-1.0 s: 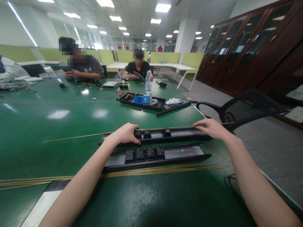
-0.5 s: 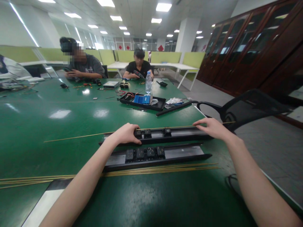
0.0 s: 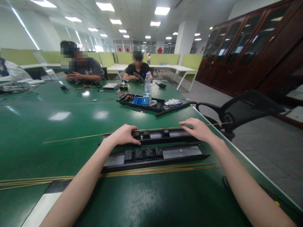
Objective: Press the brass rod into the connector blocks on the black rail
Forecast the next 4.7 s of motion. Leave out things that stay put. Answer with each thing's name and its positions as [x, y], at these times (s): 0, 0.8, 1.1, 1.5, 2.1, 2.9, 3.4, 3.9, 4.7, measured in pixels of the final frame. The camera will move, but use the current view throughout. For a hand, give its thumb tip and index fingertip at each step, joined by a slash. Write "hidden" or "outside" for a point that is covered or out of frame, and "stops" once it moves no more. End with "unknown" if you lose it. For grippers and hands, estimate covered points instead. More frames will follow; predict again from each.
left hand: [140, 144]/[139, 133] [141, 142]/[138, 127] [143, 143]/[141, 127] [144, 143]/[141, 127] [143, 143]/[141, 126] [144, 143]/[142, 126] [143, 143]/[141, 126] [143, 142]/[139, 131] [144, 142]/[139, 131]
right hand: [183, 126]/[179, 124] [177, 128]/[173, 126] [176, 128]/[171, 126] [174, 128]/[169, 125] [172, 129]/[168, 128] [170, 129]/[166, 128] [170, 128]/[168, 128] [172, 128]/[171, 128] [179, 127]/[178, 128]

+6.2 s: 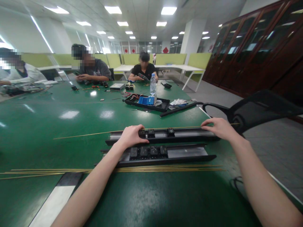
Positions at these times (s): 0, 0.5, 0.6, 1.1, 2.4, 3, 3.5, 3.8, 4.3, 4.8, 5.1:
right hand: [202, 126]/[202, 127] [207, 126]/[207, 126] [208, 126]/[208, 126] [217, 124]/[217, 121] [176, 129]/[171, 128] [176, 129]/[171, 129] [176, 128]/[173, 129] [178, 128]/[176, 128] [179, 128]/[177, 128] [182, 128]/[181, 128] [184, 128]/[183, 128]

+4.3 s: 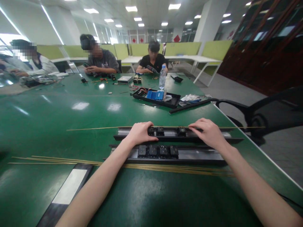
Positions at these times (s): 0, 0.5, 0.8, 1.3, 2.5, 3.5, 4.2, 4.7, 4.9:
right hand: [192, 128]/[189, 128] [196, 127]/[193, 128] [198, 127]/[195, 128] [202, 127]/[201, 128] [212, 127]/[212, 128] [221, 128]/[221, 128] [226, 128]/[224, 128] [226, 128]/[223, 128] [228, 126]/[225, 128]

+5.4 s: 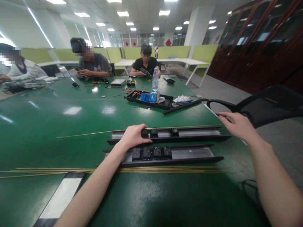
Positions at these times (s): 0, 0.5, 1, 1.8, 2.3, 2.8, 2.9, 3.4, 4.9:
right hand: [219, 117]/[217, 115] [192, 122]/[187, 115] [182, 128]/[178, 125] [180, 127]/[175, 128] [180, 127]/[179, 128] [184, 127]/[184, 128] [184, 127]/[184, 128] [186, 127]/[185, 128] [203, 126]/[203, 127]

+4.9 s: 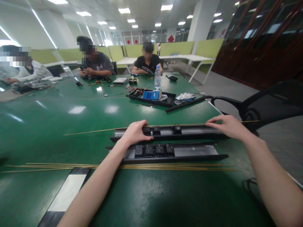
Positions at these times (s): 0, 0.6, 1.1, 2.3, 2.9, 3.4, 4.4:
right hand: [207, 124]/[207, 125] [211, 124]/[214, 125] [214, 124]/[218, 124] [190, 124]/[186, 119] [184, 126]/[179, 125] stops

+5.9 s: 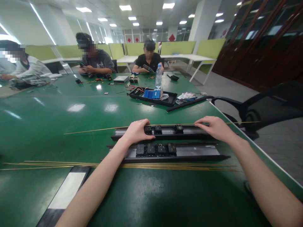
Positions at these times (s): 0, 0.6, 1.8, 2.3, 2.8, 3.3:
right hand: [196, 124]/[195, 125] [199, 124]/[198, 125] [209, 123]/[209, 124] [213, 124]/[214, 124] [216, 124]/[217, 125] [218, 124]/[219, 125]

